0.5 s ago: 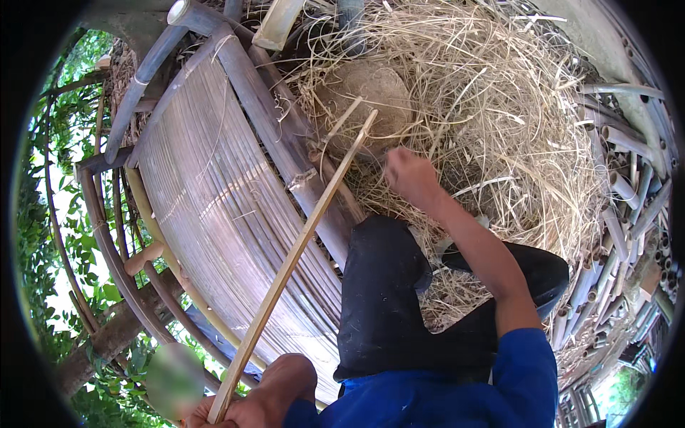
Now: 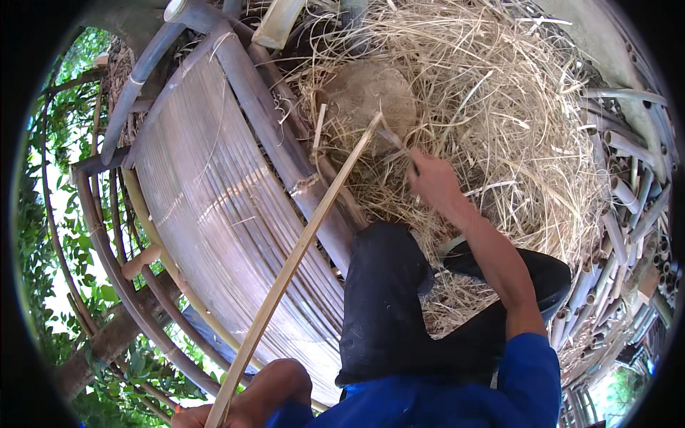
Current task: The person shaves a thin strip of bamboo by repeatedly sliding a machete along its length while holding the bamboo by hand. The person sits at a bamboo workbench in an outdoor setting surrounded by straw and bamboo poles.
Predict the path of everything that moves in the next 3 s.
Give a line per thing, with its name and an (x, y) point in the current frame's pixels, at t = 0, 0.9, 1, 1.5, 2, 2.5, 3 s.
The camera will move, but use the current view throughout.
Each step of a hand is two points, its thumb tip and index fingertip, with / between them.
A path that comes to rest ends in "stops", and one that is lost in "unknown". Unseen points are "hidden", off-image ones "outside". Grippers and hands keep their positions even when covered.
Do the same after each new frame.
long thin bamboo strip: (287, 272) (284, 269) (286, 271) (269, 254) (257, 266) (256, 272) (266, 259)
machete: (394, 140) (396, 125) (406, 129) (342, 162) (365, 163) (345, 181) (387, 137)
right hand: (412, 169)/(413, 159) (422, 165)/(422, 155) (424, 162)/(426, 152) (377, 183)/(379, 174) (382, 187)/(390, 176) (371, 199)/(375, 190) (400, 163)/(404, 152)

